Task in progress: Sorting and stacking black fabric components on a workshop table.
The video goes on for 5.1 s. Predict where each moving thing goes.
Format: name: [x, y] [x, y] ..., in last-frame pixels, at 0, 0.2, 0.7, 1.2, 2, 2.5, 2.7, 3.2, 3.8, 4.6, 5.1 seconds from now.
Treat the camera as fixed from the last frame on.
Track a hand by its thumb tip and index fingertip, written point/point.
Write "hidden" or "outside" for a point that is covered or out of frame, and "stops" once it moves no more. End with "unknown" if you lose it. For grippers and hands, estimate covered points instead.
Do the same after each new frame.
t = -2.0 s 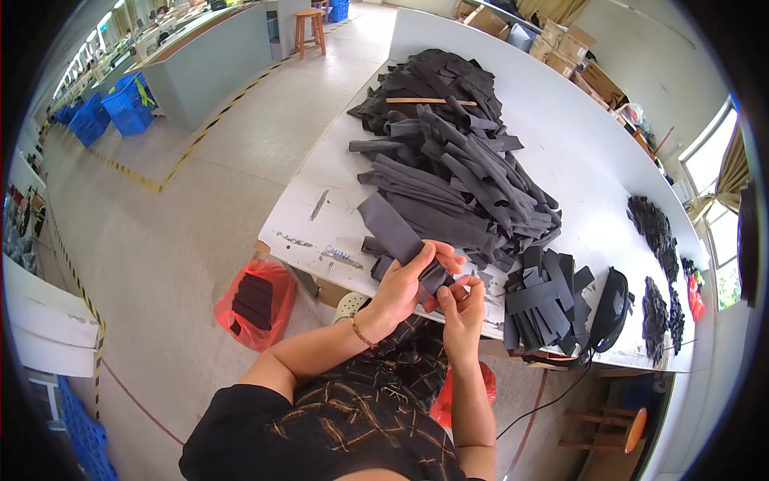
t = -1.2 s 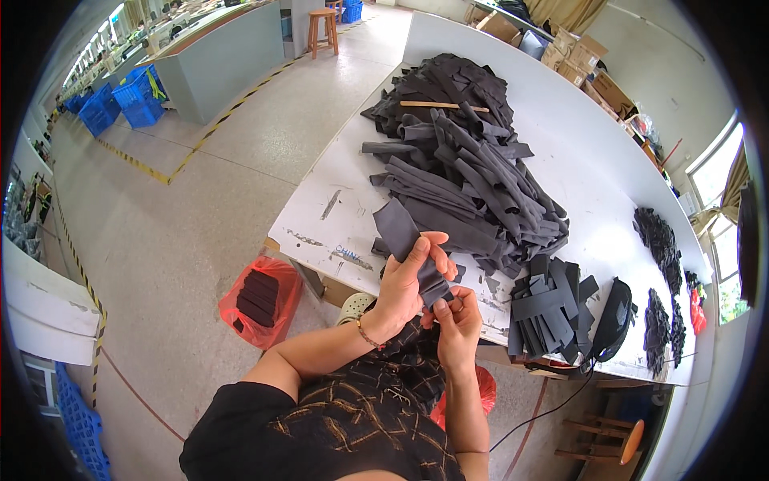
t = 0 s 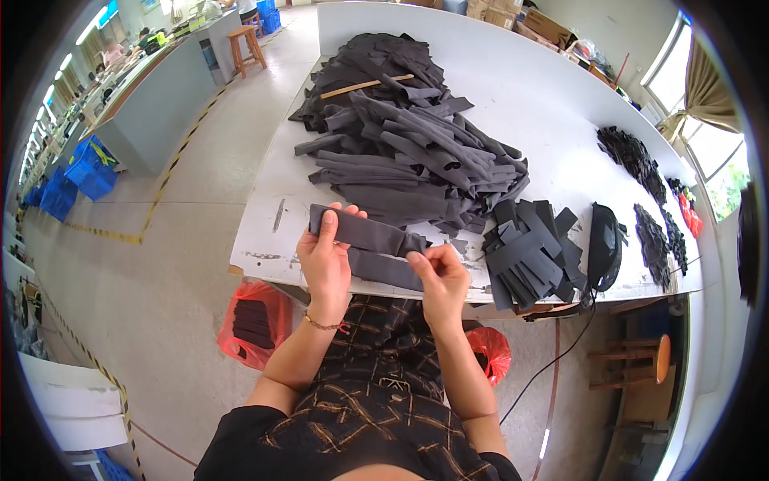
dark grey fabric sleeve: [368, 233] [376, 237] [379, 232] [353, 236] [347, 249] [445, 232] [463, 249] [416, 251] [406, 250] stops
dark grey fabric sleeve: [388, 243] [388, 243] [388, 243] [388, 243] [388, 243] [388, 243] [383, 243] [299, 183] [342, 184] [306, 216] [346, 210]
left hand: [328, 211]/[339, 205] [329, 210]/[340, 205] [334, 206]/[344, 202] [353, 218]/[380, 211] [327, 229]/[335, 225] [360, 222]/[358, 225] [371, 238]/[364, 232] [298, 193]/[307, 189] [349, 198]/[349, 192] [339, 204]/[321, 183] [348, 196]/[364, 199]
right hand: [412, 255]/[418, 261] [428, 260]/[438, 263] [429, 253]/[431, 250] [408, 259]/[410, 263] [412, 277]/[416, 274] [515, 248]/[508, 250] [517, 260]/[513, 264] [460, 246]/[463, 245] [533, 254]/[530, 235] [538, 254]/[534, 241] [443, 272]/[457, 264]

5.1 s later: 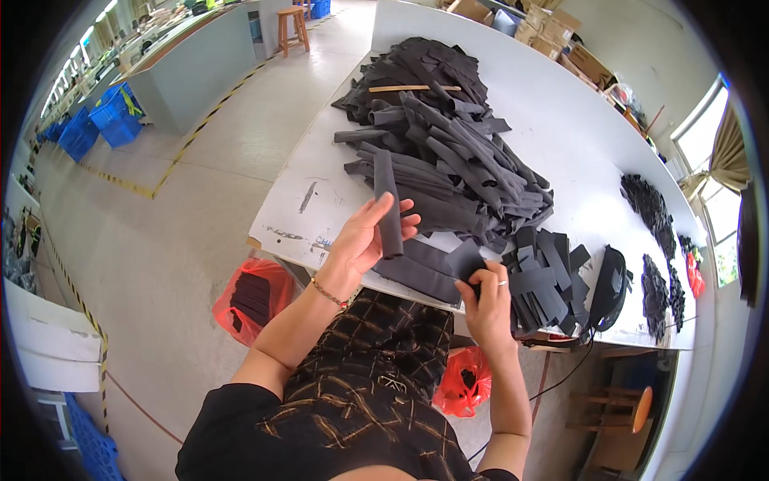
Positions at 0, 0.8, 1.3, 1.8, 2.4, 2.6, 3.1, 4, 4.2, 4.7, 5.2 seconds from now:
dark grey fabric sleeve: [387, 204] [386, 219] [397, 224] [355, 222] [361, 214] [353, 207] [366, 215] [367, 230] [370, 225] [389, 233] [393, 228]
black stiff insert strip: [467, 261] [456, 275] [467, 269] [431, 273] [413, 257] [410, 265] [419, 264] hidden hidden hidden hidden
left hand: [384, 192]/[397, 198] [392, 215]/[400, 207] [405, 222]/[413, 205] [429, 246]/[439, 213] [393, 214]/[414, 218] [405, 225]/[426, 230] [414, 230]/[436, 234] [390, 229]/[415, 224] [392, 222]/[420, 217] [383, 215]/[412, 207] [393, 209]/[417, 204]
right hand: [460, 283]/[476, 278] [457, 291]/[459, 265] [464, 281]/[461, 258] [425, 282]/[444, 251] [422, 282]/[425, 264] [408, 270]/[414, 254] [420, 273]/[428, 261] [423, 277]/[426, 271] [415, 269]/[427, 261] [447, 261]/[448, 259] [450, 257]/[447, 260]

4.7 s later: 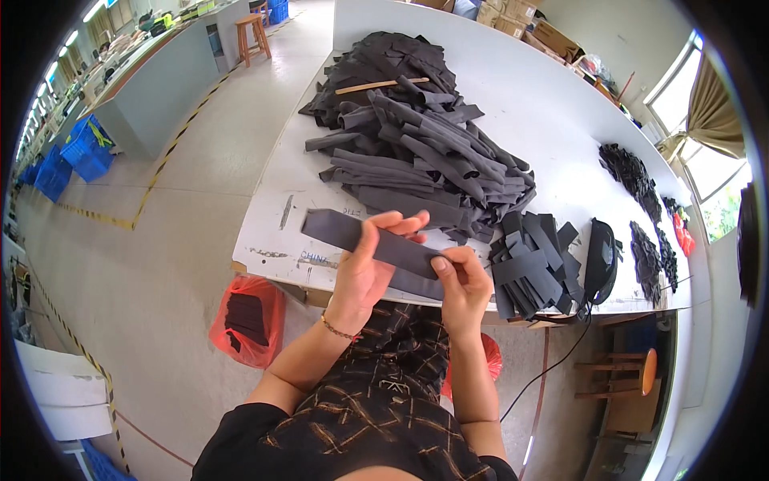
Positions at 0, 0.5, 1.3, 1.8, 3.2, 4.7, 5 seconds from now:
dark grey fabric sleeve: [375, 243] [376, 236] [386, 238] [430, 247] [433, 257] stops
dark grey fabric sleeve: hidden hidden hidden hidden [348, 192] [375, 226] [364, 219]
black stiff insert strip: [519, 267] [519, 267] [519, 267] hidden hidden [442, 270] [473, 265]
left hand: [366, 225]/[395, 212] [375, 216]/[400, 208] [371, 209]/[393, 205] [388, 225]/[387, 210] [337, 171]/[360, 185] [403, 239]/[397, 211] [379, 226]/[379, 202]
right hand: [437, 261]/[437, 259] [439, 256]/[436, 258] [443, 254]/[440, 255] [480, 258]/[479, 261] [522, 289]/[518, 272] [430, 284]/[452, 256] [465, 274]/[480, 252]

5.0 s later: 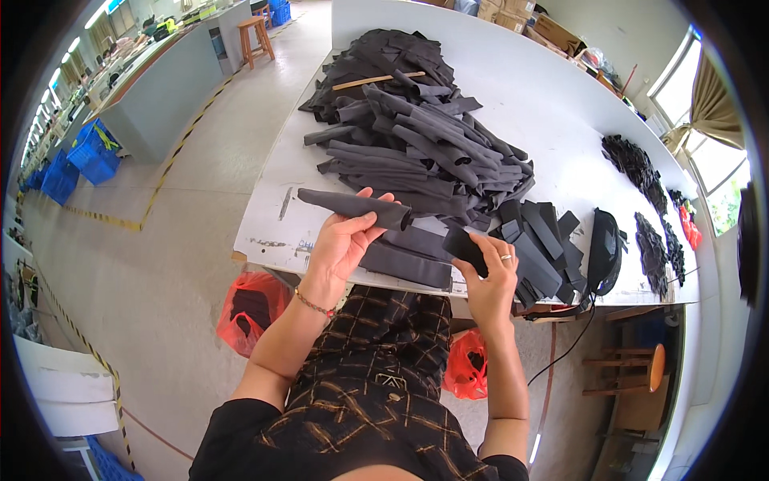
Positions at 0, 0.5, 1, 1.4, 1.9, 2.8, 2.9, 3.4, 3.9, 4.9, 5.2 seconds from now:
dark grey fabric sleeve: [357, 207] [372, 215] [348, 201] [358, 220] [357, 213] [383, 216] [391, 218] [390, 231] [392, 233] [397, 228] [387, 229]
black stiff insert strip: [466, 250] [438, 239] [418, 236] [414, 258] [411, 254] hidden hidden hidden hidden hidden hidden
left hand: [371, 213]/[372, 190] [384, 222]/[392, 197] [386, 226]/[383, 175] [403, 226]/[425, 222] [406, 223]/[428, 220] [390, 208]/[413, 195] [359, 199]/[373, 189] [352, 215]/[356, 205] [362, 214]/[374, 205] [362, 203]/[370, 192] [379, 210]/[396, 198]
right hand: [459, 260]/[473, 237] [443, 251]/[448, 232] [422, 255]/[435, 225] [415, 269]/[423, 248] [419, 261]/[424, 252] [438, 258]/[438, 254] [443, 259]/[442, 254] [447, 271]/[445, 264] [447, 271]/[444, 259] [443, 244]/[444, 246] [431, 248]/[434, 253]

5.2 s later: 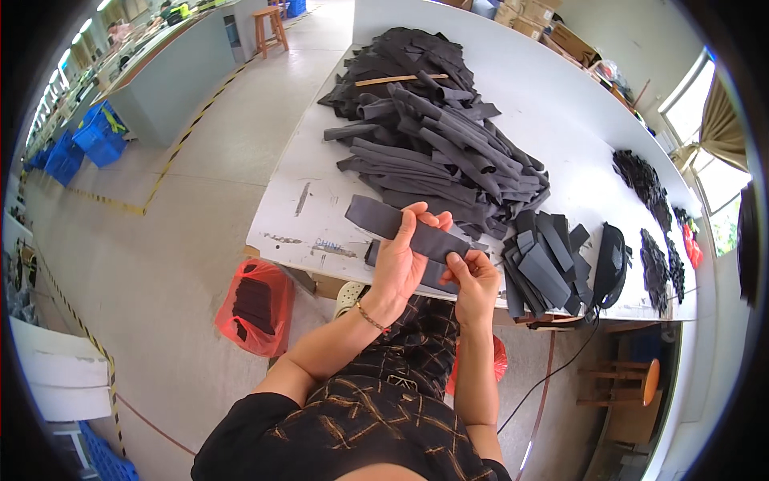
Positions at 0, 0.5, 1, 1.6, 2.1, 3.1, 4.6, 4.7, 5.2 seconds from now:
dark grey fabric sleeve: [408, 232] [436, 219] [446, 246] [437, 244] [426, 243] [435, 253] stops
dark grey fabric sleeve: hidden hidden hidden hidden hidden hidden [423, 231] [433, 242] [404, 216]
left hand: [405, 213]/[421, 203] [423, 190]/[436, 181] [416, 223]/[418, 209] [392, 215]/[386, 208] [403, 205]/[400, 191] [394, 202]/[405, 171] [418, 236]/[440, 233] [432, 250]/[453, 247] [409, 224]/[412, 223]
right hand: [451, 254]/[454, 260] [484, 244]/[487, 246] [486, 260]/[496, 254] [454, 256]/[457, 231] [445, 245]/[443, 235] [442, 204]/[443, 192] [442, 273]/[436, 268] [457, 277]/[448, 275] [536, 276]/[547, 269]

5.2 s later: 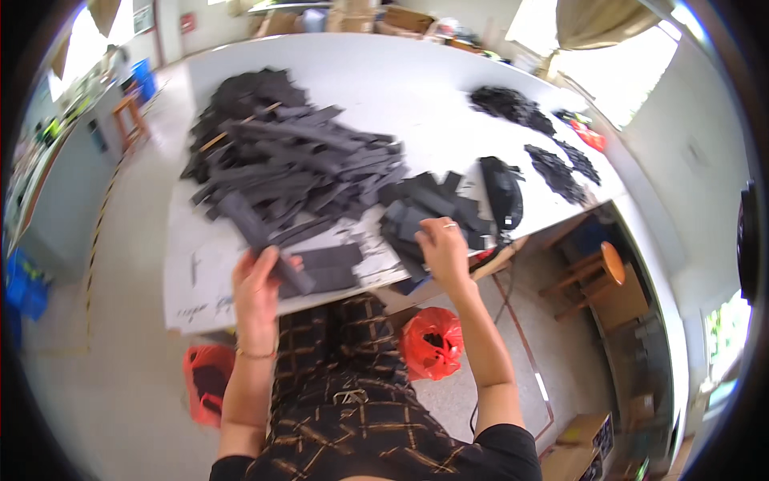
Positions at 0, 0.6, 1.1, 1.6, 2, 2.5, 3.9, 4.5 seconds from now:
dark grey fabric sleeve: [264, 244] [273, 239] [278, 227] [278, 234] [283, 236] [255, 244] [271, 252] [280, 248]
black stiff insert strip: hidden hidden [367, 255] [353, 255] [350, 243] [327, 257] hidden hidden
left hand: [271, 249]/[274, 247] [280, 234]/[282, 220] [283, 221]/[281, 212] [283, 225]/[281, 219] [289, 227]/[288, 220] [305, 231]/[300, 214] [282, 237]/[299, 228] [266, 239]/[277, 225]
right hand: [417, 236]/[425, 225] [418, 243]/[419, 235] [374, 270]/[377, 250] [358, 276]/[351, 241] [359, 253]/[347, 238] [332, 267]/[328, 236] [334, 267]/[331, 259] [337, 267]/[330, 259]

